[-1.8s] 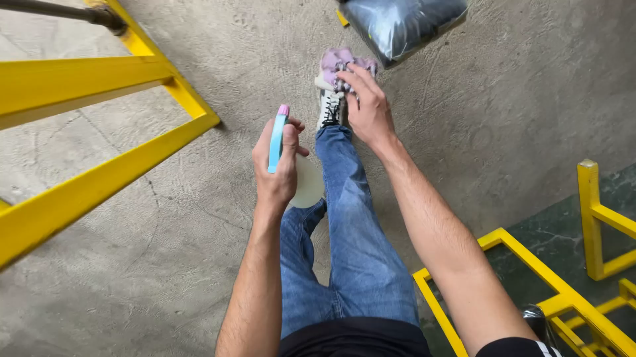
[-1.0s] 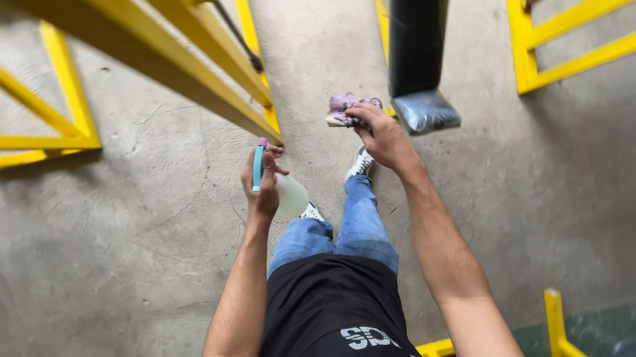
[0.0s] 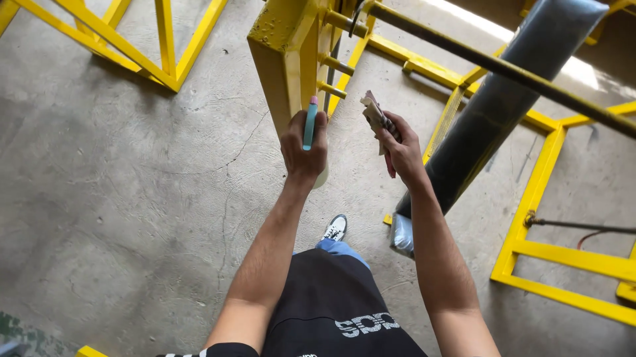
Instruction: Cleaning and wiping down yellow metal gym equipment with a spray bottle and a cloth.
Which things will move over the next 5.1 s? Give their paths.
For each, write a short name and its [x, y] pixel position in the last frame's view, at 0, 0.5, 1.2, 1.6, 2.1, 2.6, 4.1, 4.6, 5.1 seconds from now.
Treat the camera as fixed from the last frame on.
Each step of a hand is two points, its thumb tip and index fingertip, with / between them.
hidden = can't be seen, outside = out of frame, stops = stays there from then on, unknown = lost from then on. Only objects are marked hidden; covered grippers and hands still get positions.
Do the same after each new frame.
spray bottle with blue trigger head and pink nozzle: [312, 137] [315, 147] [297, 119] [290, 117] [287, 118] [311, 111] [324, 128] [308, 128] [305, 135]
pink and purple patterned cloth: [379, 121] [335, 57] [329, 47] [358, 60] [349, 75] [342, 87] [330, 95] [335, 90] [329, 58]
left hand: [321, 113]/[321, 121] [327, 127]/[320, 128] [314, 107]/[311, 93] [306, 108]/[308, 93] [305, 112]/[307, 97] [326, 100]/[324, 90] [330, 109]/[322, 103] [315, 109]/[308, 100] [313, 118]/[308, 112]
right hand: [378, 128]/[379, 114] [339, 60]/[332, 43] [310, 55]/[318, 41] [333, 70]/[334, 47] [320, 65]/[334, 65] [339, 89]/[345, 79] [338, 115]/[328, 110] [323, 109]/[322, 97] [300, 61]/[274, 43]

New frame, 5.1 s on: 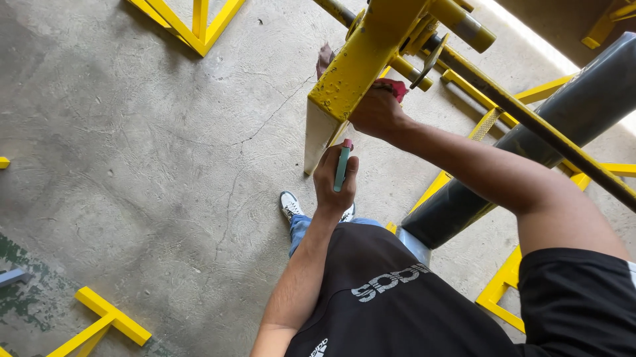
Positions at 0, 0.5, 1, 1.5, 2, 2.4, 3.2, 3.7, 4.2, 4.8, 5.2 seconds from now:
spray bottle with blue trigger head and pink nozzle: [342, 171] [329, 179] [286, 186] [223, 199] [238, 191] [250, 182] [224, 141] [194, 109] [195, 106] [227, 120] [243, 124]
pink and purple patterned cloth: [383, 89] [367, 121] [374, 134] [301, 162] [337, 123] [311, 151] [306, 169] [306, 127] [324, 136] [317, 161] [315, 167]
left hand: [354, 157]/[350, 145] [340, 168]/[337, 153] [302, 168]/[307, 154] [237, 186]/[252, 174] [255, 182]/[269, 167] [268, 169]/[278, 155] [243, 134]/[257, 128] [208, 111]/[226, 107] [207, 107]/[222, 100] [238, 121]/[245, 116] [253, 124]/[259, 121]
right hand: [350, 84]/[328, 62] [349, 135]/[339, 137] [379, 146]/[361, 113] [308, 154]/[319, 143] [333, 124]/[358, 114] [311, 147]/[328, 131] [310, 162]/[311, 161] [279, 114]/[272, 82] [316, 144]/[319, 131] [306, 156]/[314, 153] [307, 162]/[314, 159]

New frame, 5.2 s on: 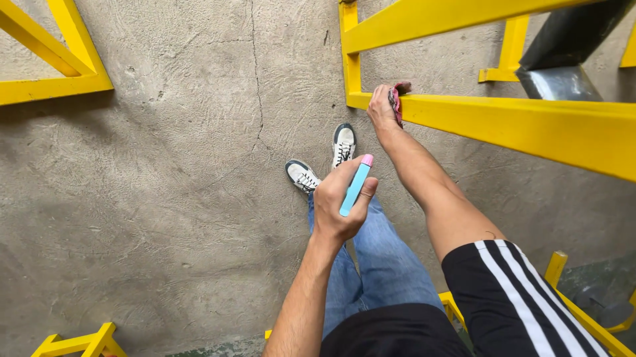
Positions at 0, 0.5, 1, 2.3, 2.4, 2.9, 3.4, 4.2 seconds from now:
spray bottle with blue trigger head and pink nozzle: [355, 188] [365, 156] [348, 102] [328, 88] [353, 82] [492, 154] hidden hidden
pink and purple patterned cloth: [396, 101] [410, 104] [389, 61] outside outside outside outside hidden
left hand: [377, 177]/[367, 157] [383, 140]/[373, 122] [365, 77]/[353, 70] [389, 66]/[377, 44] [432, 61]/[419, 10] outside/[611, 79] unknown
right hand: [380, 104]/[385, 93] [384, 116]/[388, 104] [361, 60]/[364, 35] [459, 11]/outside [525, 7]/outside outside [478, 1]/outside unknown

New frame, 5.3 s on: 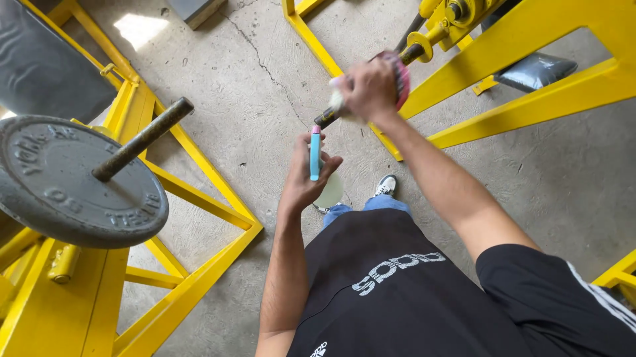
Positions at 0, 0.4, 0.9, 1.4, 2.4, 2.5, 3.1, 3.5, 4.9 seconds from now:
spray bottle with blue trigger head and pink nozzle: [319, 167] [323, 162] [314, 152] [305, 156] [244, 204] [232, 205] [164, 223] [156, 229] [125, 231]
pink and purple patterned cloth: [383, 82] [392, 66] [339, 99] [375, 76] [278, 122] [262, 121] [166, 126] [139, 160] [97, 121]
left hand: [341, 159]/[322, 138] [338, 154]/[341, 132] [326, 137]/[327, 121] [316, 144]/[313, 122] [229, 184]/[239, 188] [216, 186]/[229, 190] [153, 202]/[148, 195] [143, 209]/[149, 204] [98, 212]/[104, 203]
right hand: [341, 77]/[350, 84] [395, 64]/[407, 47] [343, 93]/[342, 87] [389, 51]/[385, 58] [278, 134]/[272, 124] [262, 132]/[254, 121] [173, 165]/[132, 127] [115, 175]/[131, 161] [82, 111]/[93, 124]

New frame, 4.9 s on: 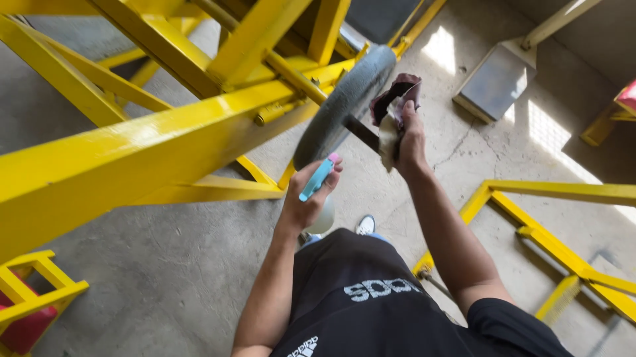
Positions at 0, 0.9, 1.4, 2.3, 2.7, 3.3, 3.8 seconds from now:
spray bottle with blue trigger head and pink nozzle: [318, 189] [285, 183] [285, 188] [292, 197] [284, 190] [273, 169] [310, 108]
pink and purple patterned cloth: [394, 112] [342, 129] [361, 93] [329, 154] [330, 149] [361, 91] [370, 55]
left hand: [336, 172]/[338, 161] [303, 167]/[306, 160] [301, 171]/[303, 169] [306, 181]/[305, 184] [300, 174]/[302, 167] [293, 155]/[299, 148] [337, 105]/[328, 107]
right hand: [404, 107]/[387, 104] [341, 126]/[366, 98] [369, 86]/[393, 63] [335, 148]/[310, 149] [336, 135]/[321, 131] [364, 90]/[383, 71] [378, 45]/[367, 51]

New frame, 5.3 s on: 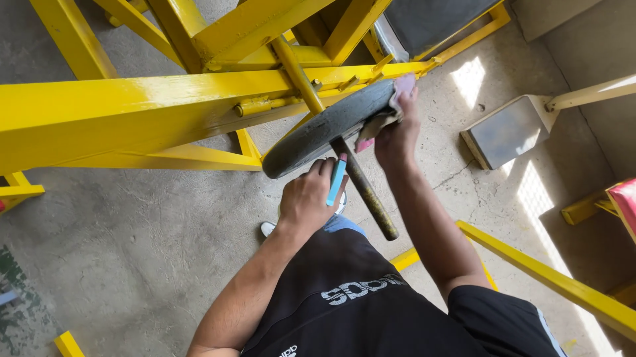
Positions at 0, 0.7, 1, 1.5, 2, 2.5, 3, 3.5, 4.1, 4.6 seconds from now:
spray bottle with blue trigger head and pink nozzle: [336, 183] [169, 221] [134, 229] [118, 223] [116, 209] [80, 220] [39, 243] [28, 262] [25, 273] [12, 275]
pink and purple patterned cloth: [391, 109] [280, 200] [268, 179] [108, 112] [25, 111] [184, 93] [163, 121] [75, 161] [149, 122] [104, 156]
left hand: [345, 177]/[331, 172] [177, 209]/[178, 207] [140, 217]/[141, 202] [122, 205]/[119, 187] [116, 189]/[109, 173] [76, 198]/[69, 184] [34, 224]/[40, 210] [24, 248]/[35, 228] [23, 259]/[33, 242] [12, 260]/[22, 238]
right hand: [402, 96]/[392, 90] [320, 213]/[299, 160] [256, 208]/[281, 167] [101, 144]/[93, 88] [52, 155]/outside [187, 80]/[186, 71] [147, 144]/[124, 127] [66, 172]/[18, 169] [127, 131]/[122, 94] [107, 175]/[79, 163]

